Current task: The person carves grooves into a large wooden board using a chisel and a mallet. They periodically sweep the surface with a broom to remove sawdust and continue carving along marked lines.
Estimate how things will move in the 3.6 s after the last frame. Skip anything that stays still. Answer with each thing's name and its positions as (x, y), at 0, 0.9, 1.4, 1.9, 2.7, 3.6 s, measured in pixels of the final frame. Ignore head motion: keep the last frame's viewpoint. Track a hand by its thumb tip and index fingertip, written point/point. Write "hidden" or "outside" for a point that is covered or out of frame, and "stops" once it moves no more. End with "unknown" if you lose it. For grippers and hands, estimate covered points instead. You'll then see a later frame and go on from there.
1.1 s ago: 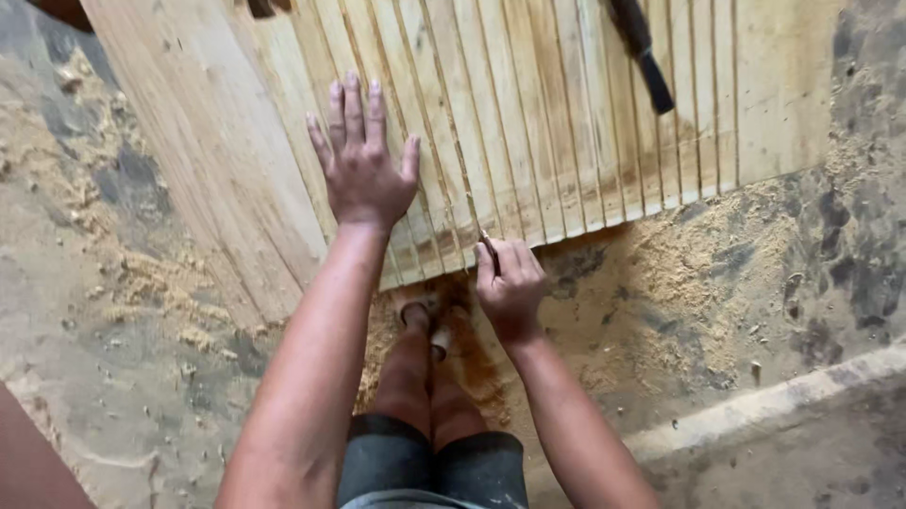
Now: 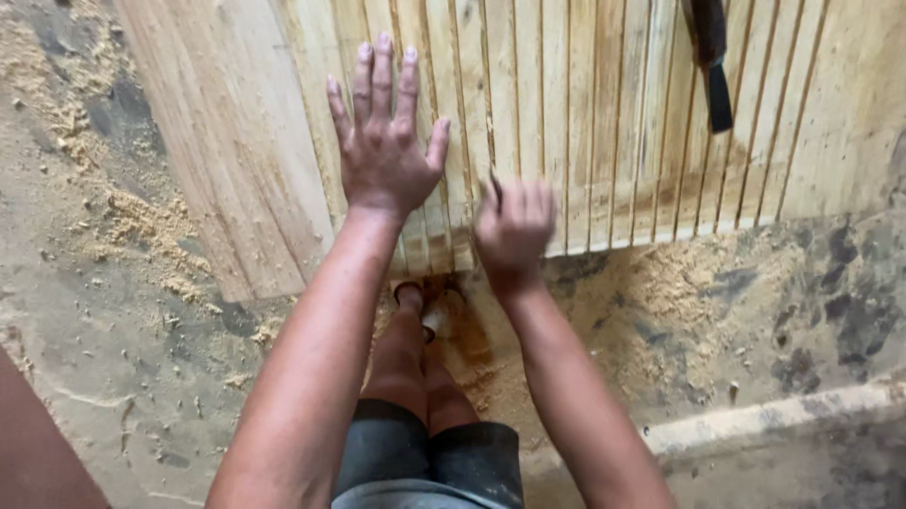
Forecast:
small thin carving tool: (497, 189) (494, 134) (496, 191) (500, 223) outside outside
right hand: (492, 199)/(494, 208) (492, 152)/(491, 158) (490, 172)/(490, 174) (495, 207)/(496, 210) outside outside

